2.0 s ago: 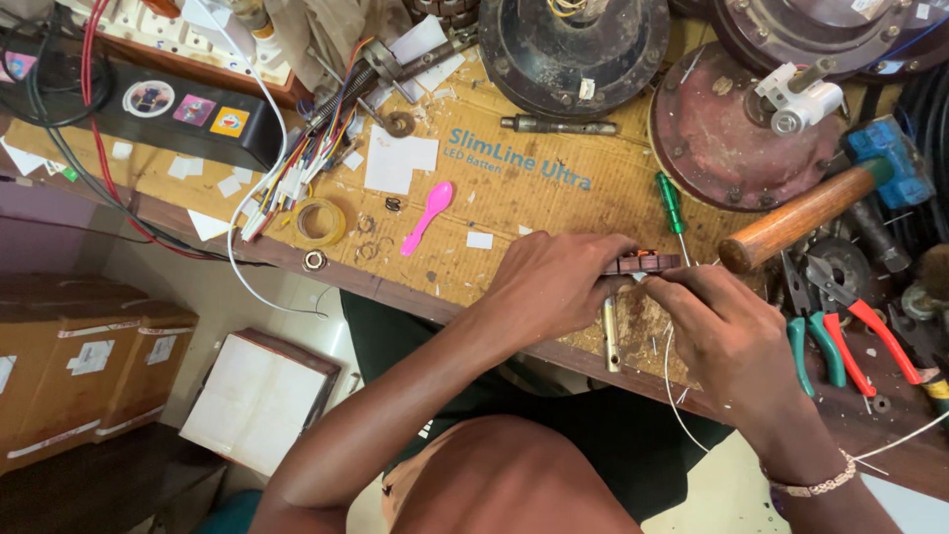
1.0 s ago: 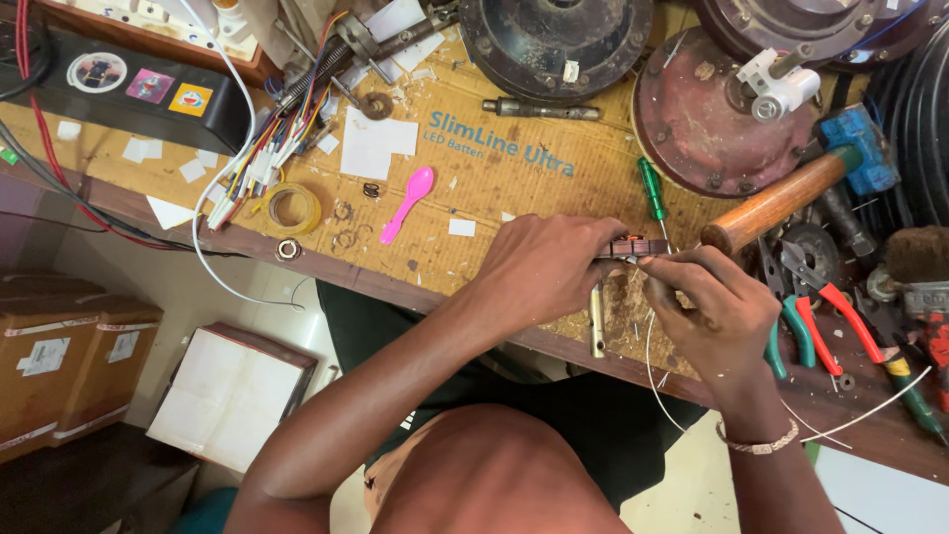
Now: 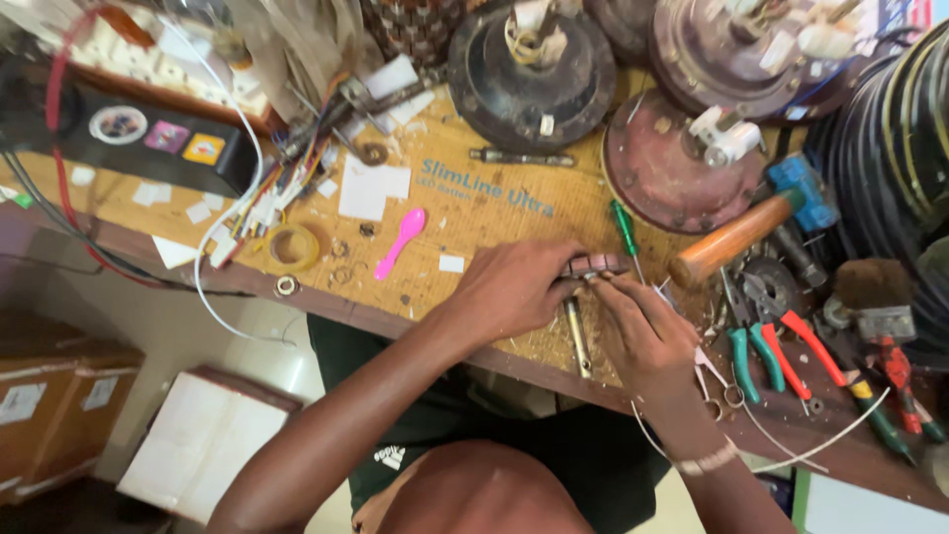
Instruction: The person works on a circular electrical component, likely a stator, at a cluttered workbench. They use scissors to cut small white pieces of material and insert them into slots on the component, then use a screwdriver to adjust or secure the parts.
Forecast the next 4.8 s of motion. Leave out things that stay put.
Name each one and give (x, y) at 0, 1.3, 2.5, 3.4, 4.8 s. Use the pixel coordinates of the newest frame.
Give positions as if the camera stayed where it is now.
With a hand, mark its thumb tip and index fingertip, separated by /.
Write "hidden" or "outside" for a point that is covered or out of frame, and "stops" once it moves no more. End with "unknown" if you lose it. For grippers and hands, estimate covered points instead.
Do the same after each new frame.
copper-wound fan stator with shaft: (592, 266) (587, 281) (567, 297) (575, 293) (567, 299)
left hand: (572, 287)/(580, 258) (573, 307)/(582, 273) (560, 311)/(584, 271) (562, 318)/(567, 273) (561, 317)/(555, 278)
right hand: (603, 297)/(600, 278) (606, 310)/(602, 293) (583, 311)/(604, 287) (586, 318)/(606, 278) (577, 319)/(597, 281)

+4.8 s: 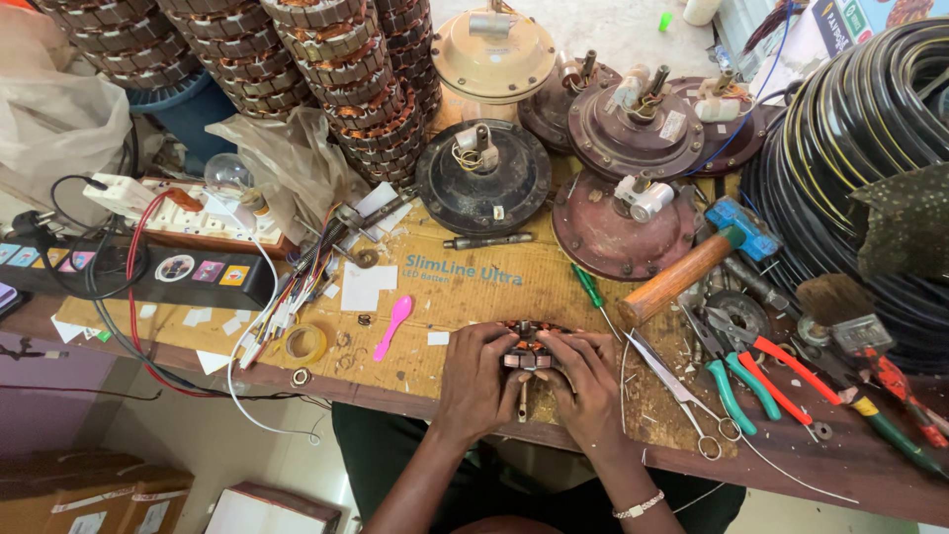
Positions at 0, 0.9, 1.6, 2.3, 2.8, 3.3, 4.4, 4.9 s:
left hand: (528, 370)/(512, 334) (527, 388)/(518, 341) (520, 378)/(513, 339) (515, 374)/(516, 342) (522, 406)/(522, 346) (503, 377)/(512, 345) (530, 384)/(519, 346) (531, 381)/(520, 347)
right hand: (544, 371)/(545, 330) (541, 371)/(543, 343) (535, 368)/(542, 340) (551, 383)/(535, 325) (561, 387)/(534, 332) (551, 386)/(531, 337) (539, 372)/(544, 339) (548, 374)/(548, 338)

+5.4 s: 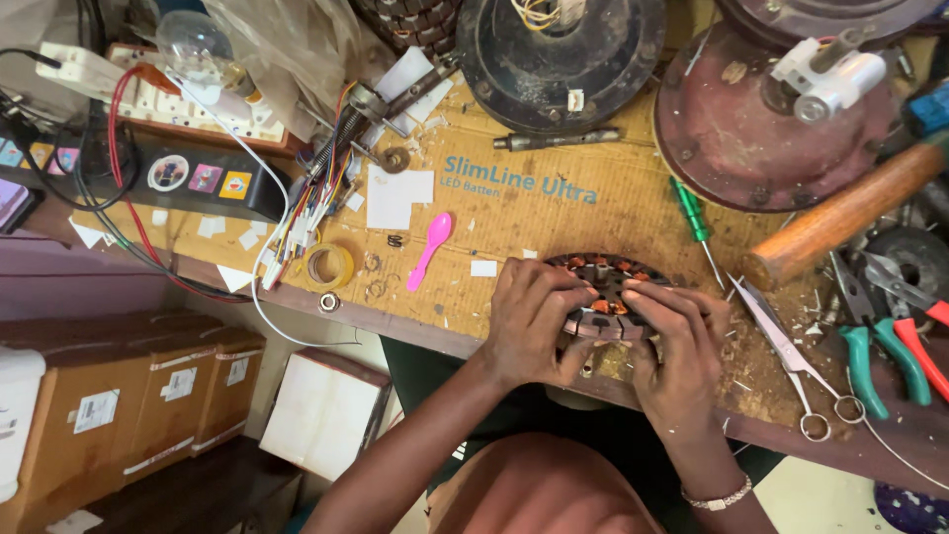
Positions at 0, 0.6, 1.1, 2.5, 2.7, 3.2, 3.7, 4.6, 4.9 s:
copper-wound fan stator with shaft: (605, 297) (604, 296) (605, 294) (615, 302) (618, 305) (629, 318) (619, 312) stops
green-handled screwdriver: (697, 227) (697, 227) (697, 227) (686, 262) (748, 328) (742, 417) (723, 400) (688, 404) (673, 410)
left hand: (592, 335)/(588, 290) (591, 337)/(588, 294) (592, 336)/(588, 291) (618, 336)/(616, 299) (622, 339)/(621, 299) (618, 346)/(637, 306) (612, 341)/(629, 300) (610, 346)/(634, 306) (607, 339)/(632, 303)
right hand: (625, 322)/(634, 292) (627, 325)/(633, 295) (639, 327)/(633, 293) (703, 284)/(698, 222) (727, 349)/(759, 290) (719, 406)/(833, 401) (696, 389)/(764, 392) (662, 383)/(687, 384) (655, 386)/(669, 386)

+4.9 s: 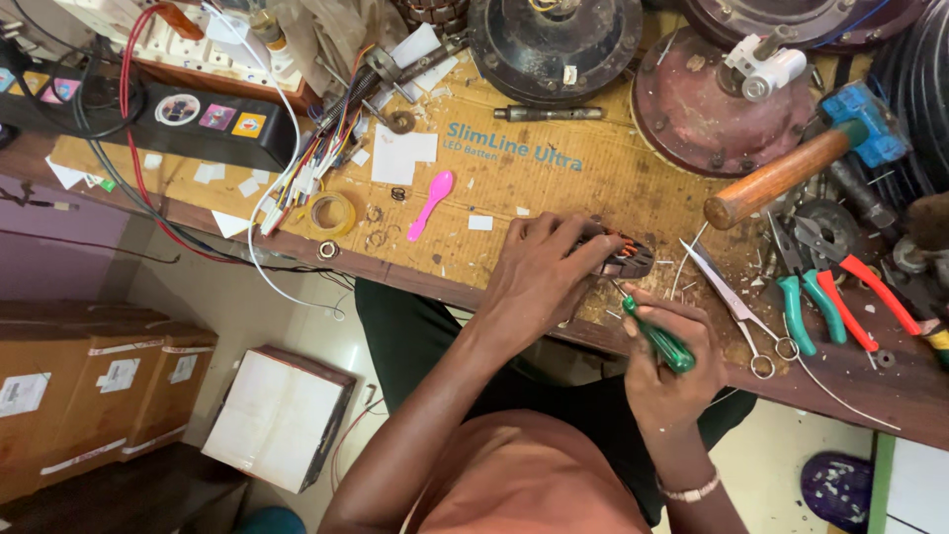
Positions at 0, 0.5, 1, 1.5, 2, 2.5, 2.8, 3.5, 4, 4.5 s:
copper-wound fan stator with shaft: (602, 252) (599, 255) (600, 245) (591, 244) (594, 244) (592, 246) (593, 243) (584, 245) (586, 245) (570, 245)
green-handled screwdriver: (652, 331) (655, 332) (710, 286) (665, 305) (658, 286) (633, 285) (633, 276) (762, 319) (644, 158) (601, 163)
left hand: (592, 280)/(616, 240) (599, 284)/(618, 239) (603, 278)/(594, 245) (594, 284)/(593, 245) (598, 280)/(589, 249) (598, 280)/(587, 248) (594, 281)/(583, 245) (576, 283)/(584, 235) (578, 278)/(572, 237) (568, 273)/(561, 237)
right hand: (635, 315)/(649, 308) (636, 317)/(655, 314) (696, 292)/(722, 275) (650, 300)/(669, 292) (644, 290)/(648, 264) (625, 285)/(624, 256) (636, 287)/(638, 254) (745, 313)/(758, 301) (628, 159)/(638, 147) (585, 173)/(592, 159)

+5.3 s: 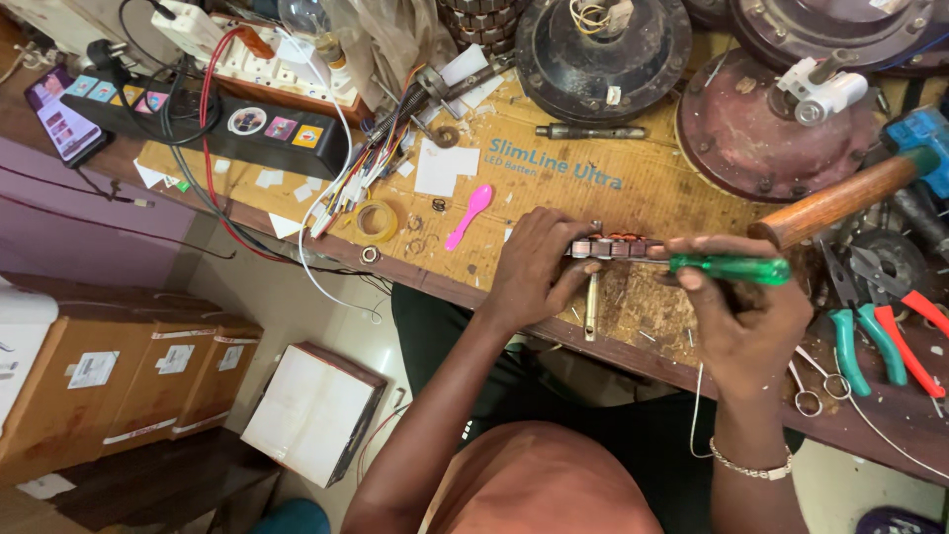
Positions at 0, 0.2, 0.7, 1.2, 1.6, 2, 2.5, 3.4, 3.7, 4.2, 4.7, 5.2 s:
copper-wound fan stator with shaft: (602, 248) (600, 246) (606, 256) (607, 258) (621, 264) (618, 261) (613, 271) (612, 267) (615, 261) (611, 258) stops
green-handled screwdriver: (703, 266) (694, 284) (687, 306) (680, 354) (701, 325) (682, 331) (727, 322) (704, 336) (694, 318) (683, 315) (662, 338) (686, 339)
left hand: (592, 264)/(589, 224) (591, 265)/(586, 226) (591, 285)/(591, 243) (585, 284)/(595, 242) (607, 289)/(639, 253) (597, 279)/(630, 249) (603, 293)/(618, 258) (601, 293)/(613, 255) (601, 294)/(616, 253) (604, 290)/(616, 249) (589, 292)/(607, 253) (585, 296)/(604, 249)
right hand: (680, 268)/(701, 244) (669, 280)/(685, 260) (669, 302)/(679, 284) (655, 331)/(661, 330) (679, 318)/(684, 311) (675, 321)/(673, 308) (704, 314)/(720, 296) (689, 324)/(704, 311) (674, 310)/(693, 299) (663, 305)/(681, 303) (641, 324)/(657, 318) (672, 334)/(697, 328)

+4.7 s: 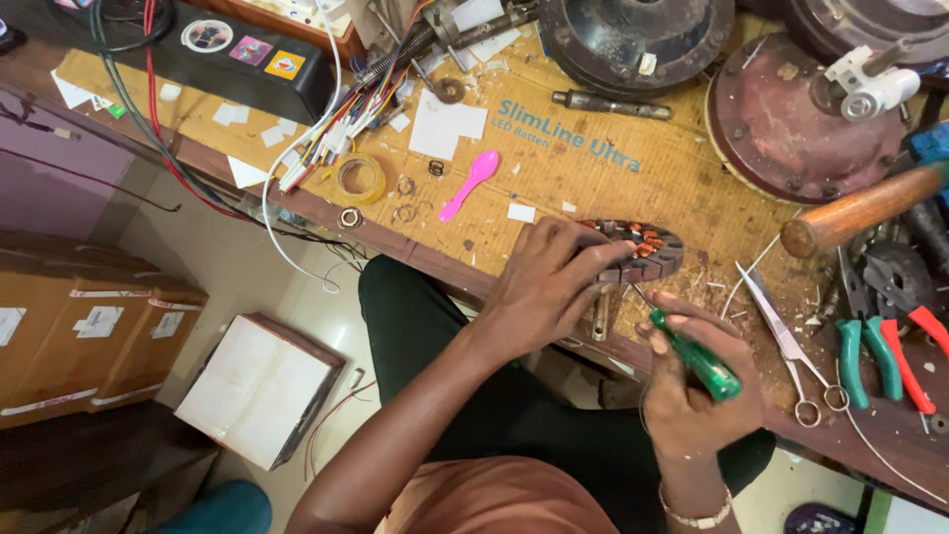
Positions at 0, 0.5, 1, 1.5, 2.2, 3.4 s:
copper-wound fan stator with shaft: (623, 251) (617, 252) (612, 254) (614, 253) (608, 251) (605, 275)
green-handled screwdriver: (684, 344) (714, 349) (751, 331) (701, 358) (710, 288) (710, 288)
right hand: (658, 328)/(679, 322) (691, 340)/(722, 335) (717, 316)/(752, 311) (668, 337)/(693, 334) (711, 246)/(729, 218) (636, 306)/(622, 249)

